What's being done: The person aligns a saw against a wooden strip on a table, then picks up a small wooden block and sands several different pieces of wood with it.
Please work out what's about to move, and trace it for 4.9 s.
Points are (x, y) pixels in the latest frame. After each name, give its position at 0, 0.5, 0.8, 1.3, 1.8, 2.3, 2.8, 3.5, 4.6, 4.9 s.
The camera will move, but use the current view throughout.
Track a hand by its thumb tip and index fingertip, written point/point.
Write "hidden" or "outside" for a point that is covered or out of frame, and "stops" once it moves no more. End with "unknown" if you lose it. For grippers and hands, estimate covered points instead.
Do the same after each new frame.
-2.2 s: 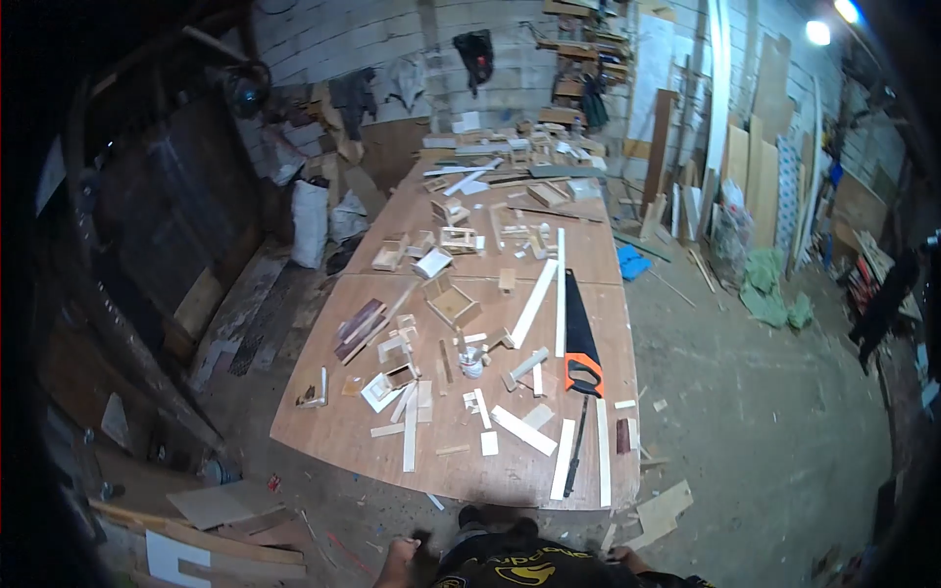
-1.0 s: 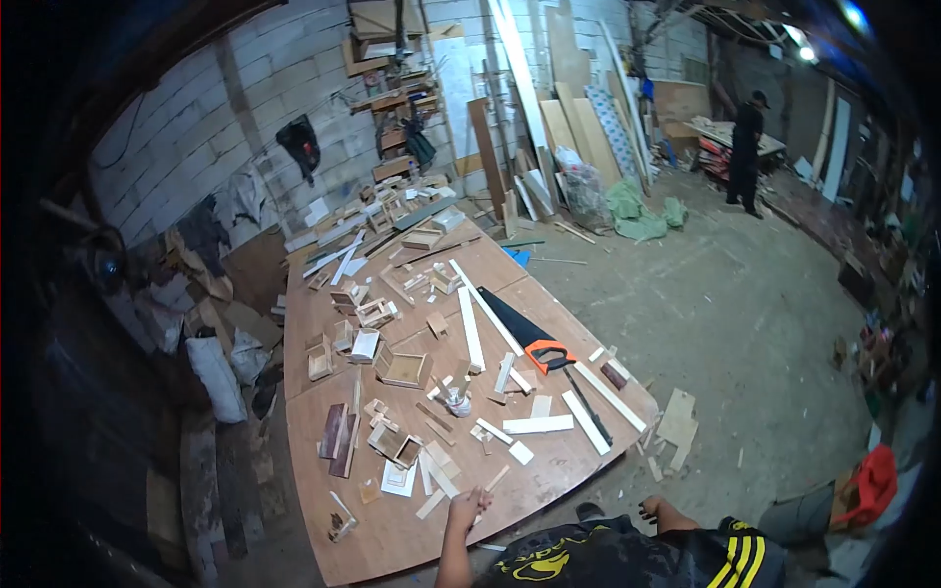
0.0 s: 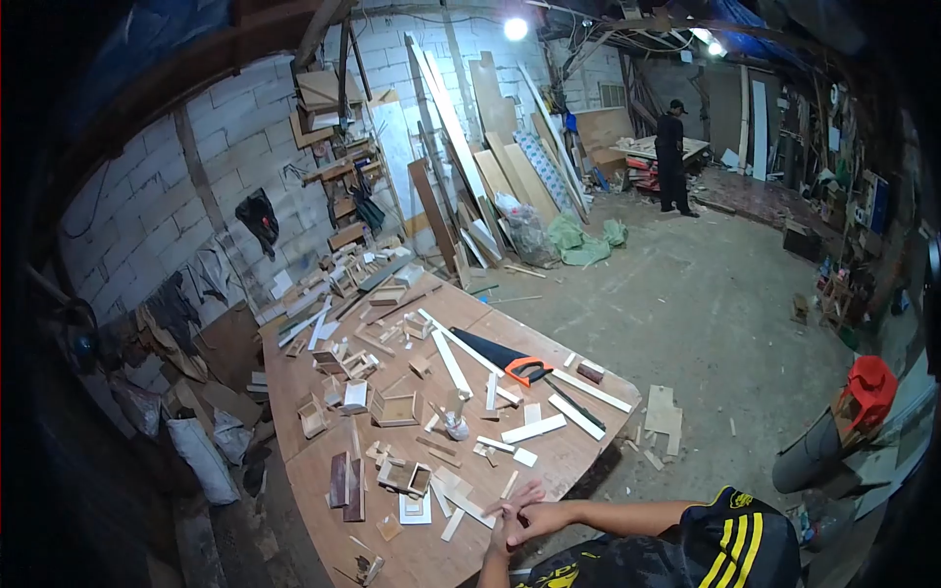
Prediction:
long pale wooden strip: (591, 390) (591, 390) (591, 390) (591, 390) (591, 390) (591, 390) (591, 390) (591, 389) (548, 415) (552, 413)
left hand: (508, 507)/(541, 491) (607, 519)/(617, 506) (662, 474)/(662, 470) (634, 504)/(628, 499) (600, 518)/(602, 515) (548, 472)/(548, 474) (531, 455)/(525, 454) (531, 454)/(529, 455) (553, 400)/(537, 410) (556, 395)/(541, 403)
right hand: (509, 542)/(502, 525) (572, 540)/(562, 524) (638, 504)/(623, 495) (658, 483)/(642, 483) (644, 480)/(629, 483) (615, 451)/(602, 445) (618, 442)/(615, 437) (612, 405)/(619, 400) (539, 377)/(531, 366) (541, 353)/(539, 344)

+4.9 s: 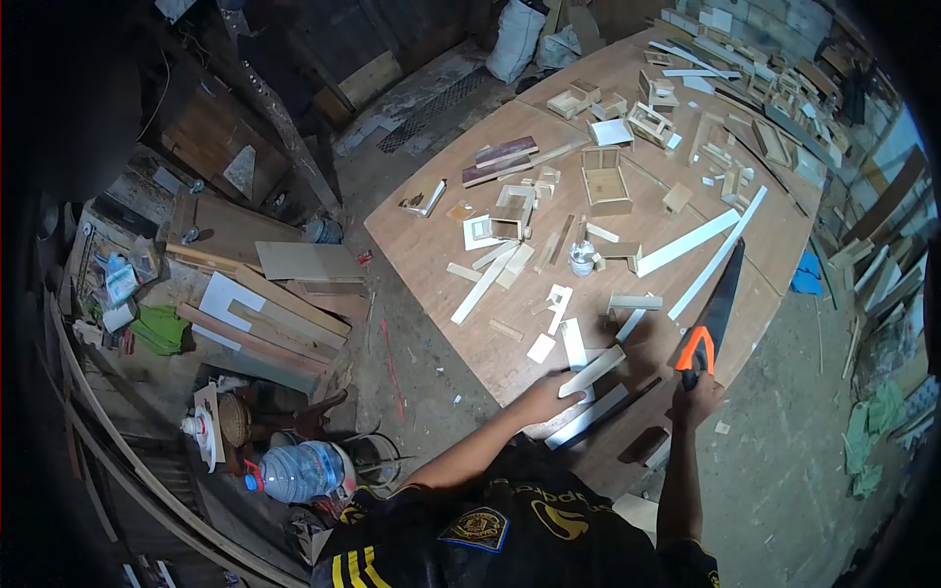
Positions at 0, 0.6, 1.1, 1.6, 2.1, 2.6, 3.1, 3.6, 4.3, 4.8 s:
hand saw with orange handle: (713, 318) (769, 387) (748, 398) (735, 380) (731, 368) (721, 357) (697, 353) (698, 338) stops
long pale wooden strip: (568, 388) (577, 393) (570, 405) (582, 402) (580, 402) (582, 397) (583, 387) (555, 371) (566, 353) (556, 355)
left hand: (583, 397)/(583, 374) (591, 403)/(588, 379) (580, 413)/(576, 398) (596, 409)/(588, 397) (592, 410)/(583, 399) (595, 405)/(589, 392) (599, 391)/(595, 381) (569, 354)/(567, 356) (581, 346)/(576, 352) (578, 329)/(577, 343)
right hand: (684, 378)/(698, 376) (735, 449)/(728, 452) (715, 462)/(707, 471) (709, 449)/(710, 449) (700, 431)/(708, 428) (689, 420)/(699, 409) (646, 414)/(655, 401) (646, 386)/(657, 372) (640, 444)/(665, 433) (629, 444)/(648, 439)

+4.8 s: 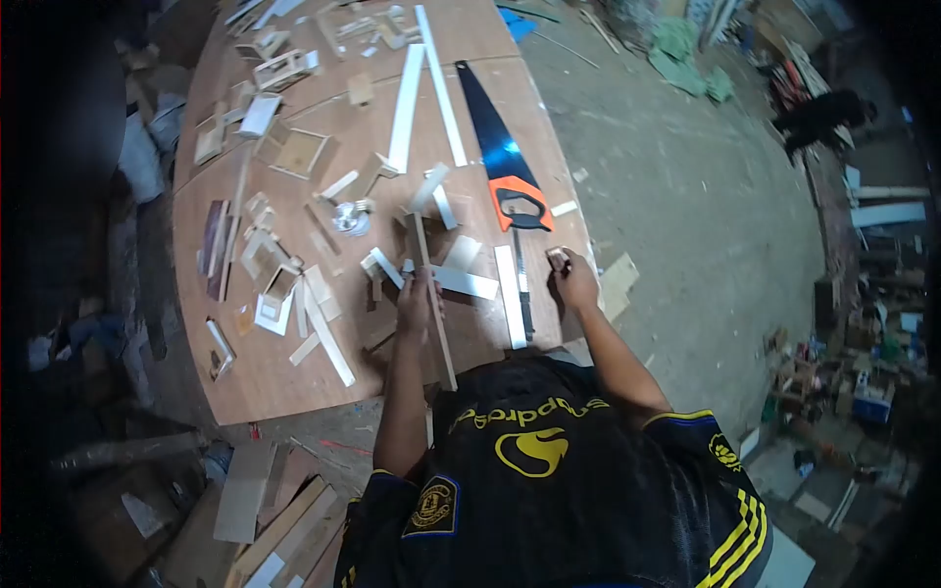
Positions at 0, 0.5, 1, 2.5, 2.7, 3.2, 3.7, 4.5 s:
long pale wooden strip: (434, 301) (455, 294) (496, 289) (683, 403) (685, 402) (691, 401) (695, 392) (672, 333)
wooden sanding block with dark red sandpaper: (560, 266) (553, 281) (577, 279) (747, 388) (740, 399) (771, 389) (742, 424) (773, 333)
left hand: (420, 267)/(433, 275) (449, 259)/(459, 268) (502, 249)/(510, 267) (680, 402)/(672, 417) (684, 402)/(670, 418) (693, 398)/(677, 417) (694, 387)/(683, 407) (675, 337)/(662, 347)
right hand: (559, 271)/(564, 251) (549, 291)/(568, 264) (568, 280)/(573, 260) (731, 399)/(744, 389) (726, 408)/(739, 398) (765, 397)/(777, 386) (731, 429)/(753, 415) (775, 333)/(793, 316)

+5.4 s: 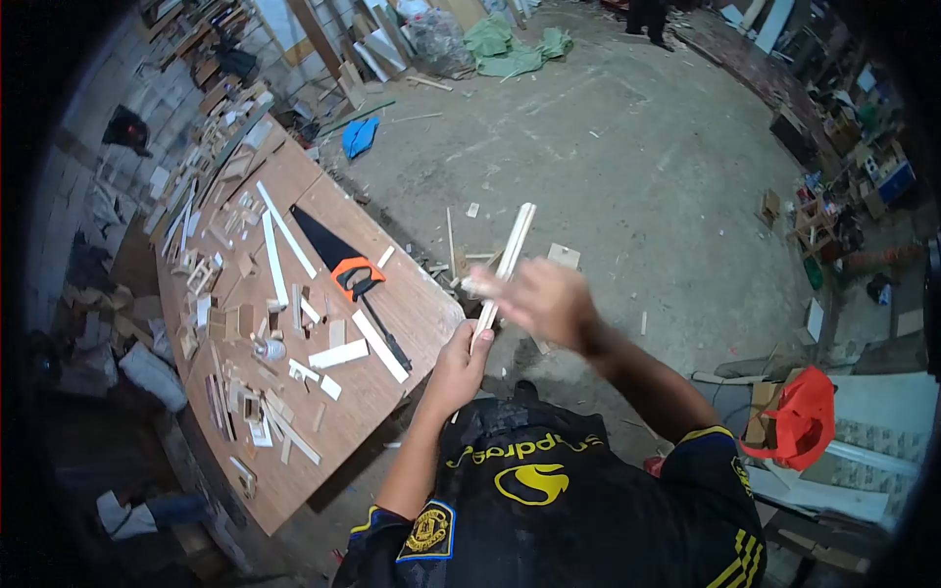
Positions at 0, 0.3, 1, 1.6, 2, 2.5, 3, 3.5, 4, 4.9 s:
long pale wooden strip: (493, 301) (476, 330) (342, 381) (283, 378) (294, 381) (319, 395) (377, 387) (374, 385) (379, 399) (400, 383)
wooden sanding block with dark red sandpaper: (496, 288) (485, 312) (347, 303) (288, 345) (299, 360) (349, 351) (394, 353) (390, 351) (378, 349) (395, 342)
left hand: (485, 329)/(485, 330) (473, 348)/(474, 349) (339, 396)/(349, 400) (283, 402)/(294, 396) (296, 388)/(310, 381) (321, 380)/(336, 373) (389, 381)/(382, 365) (392, 376)/(380, 365) (406, 387)/(389, 377) (406, 373)/(404, 367)
right hand: (511, 287)/(485, 258) (500, 313)/(474, 292) (354, 320)/(341, 297) (288, 358)/(285, 316) (296, 369)/(298, 320) (345, 366)/(356, 300) (400, 369)/(393, 303) (398, 363)/(383, 304) (384, 359)/(366, 306) (409, 353)/(399, 298)

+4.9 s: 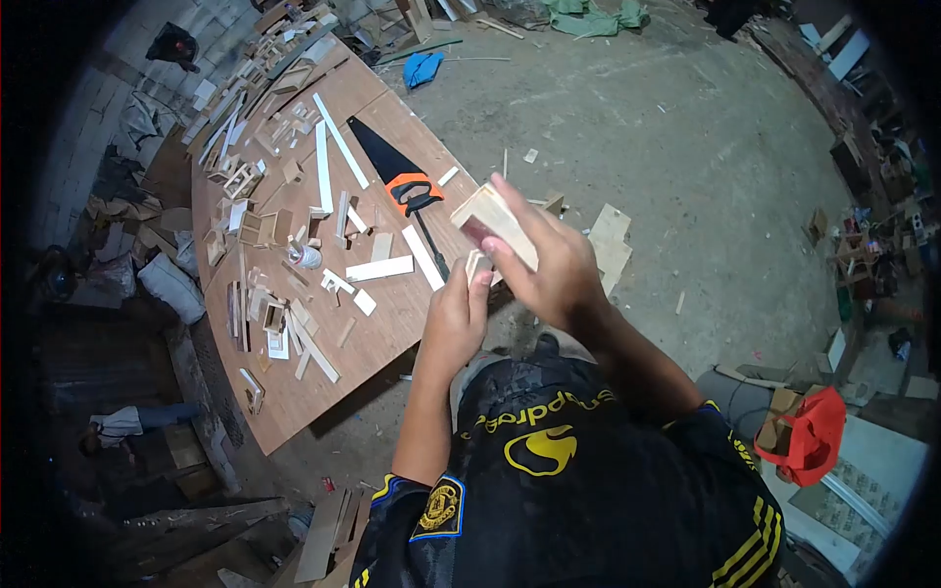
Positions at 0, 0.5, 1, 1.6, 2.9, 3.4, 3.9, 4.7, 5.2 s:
long pale wooden strip: (473, 287) (456, 290) (392, 285) (335, 264) (322, 247) (332, 244) (341, 271) (423, 259) (463, 269)
wooden sanding block with dark red sandpaper: (494, 228) (483, 235) (396, 231) (347, 223) (319, 233) (332, 220) (352, 228) (456, 220) (502, 221)
left hand: (484, 275)/(480, 270) (468, 280)/(463, 271) (401, 277)/(399, 272) (339, 271)/(345, 261) (328, 261)/(335, 265) (345, 277)/(351, 271) (331, 257)/(355, 256) (442, 253)/(439, 241) (475, 255)/(473, 252)
right hand: (505, 245)/(511, 179) (488, 244)/(492, 184) (395, 248)/(404, 199) (339, 230)/(357, 195) (313, 237)/(322, 195) (326, 225)/(339, 185) (346, 235)/(361, 185) (452, 241)/(467, 186) (505, 234)/(515, 181)

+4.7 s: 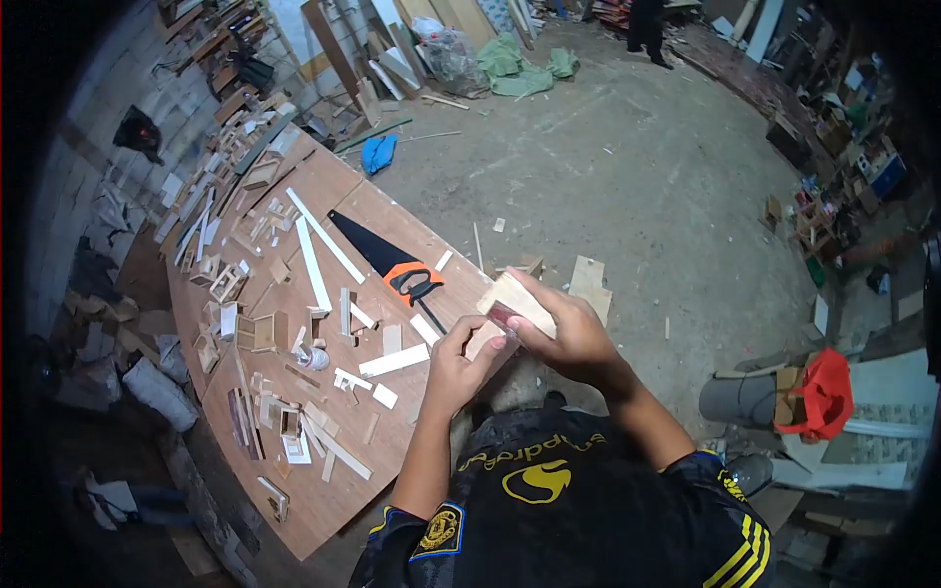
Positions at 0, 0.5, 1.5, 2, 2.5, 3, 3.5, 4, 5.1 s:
long pale wooden strip: (479, 345) (520, 347) (509, 399) (491, 379) (418, 405) (358, 437) (353, 373) (395, 366) (392, 452)
wooden sanding block with dark red sandpaper: (516, 306) (554, 300) (532, 326) (528, 319) (535, 342) (461, 327) (461, 327) (461, 327) (478, 315)
left hand: (498, 337)/(488, 327) (530, 333)/(524, 330) (514, 340)/(513, 346) (507, 361)/(503, 364) (422, 395)/(422, 402) (343, 388)/(354, 395) (286, 392)/(297, 374) (344, 362)/(333, 352) (421, 478)/(403, 459)
right hand: (521, 325)/(519, 274) (563, 311)/(558, 263) (544, 335)/(529, 295) (531, 336)/(517, 304) (531, 341)/(531, 337) (454, 362)/(443, 349) (415, 390)/(405, 365) (453, 394)/(448, 379) (478, 332)/(481, 306)

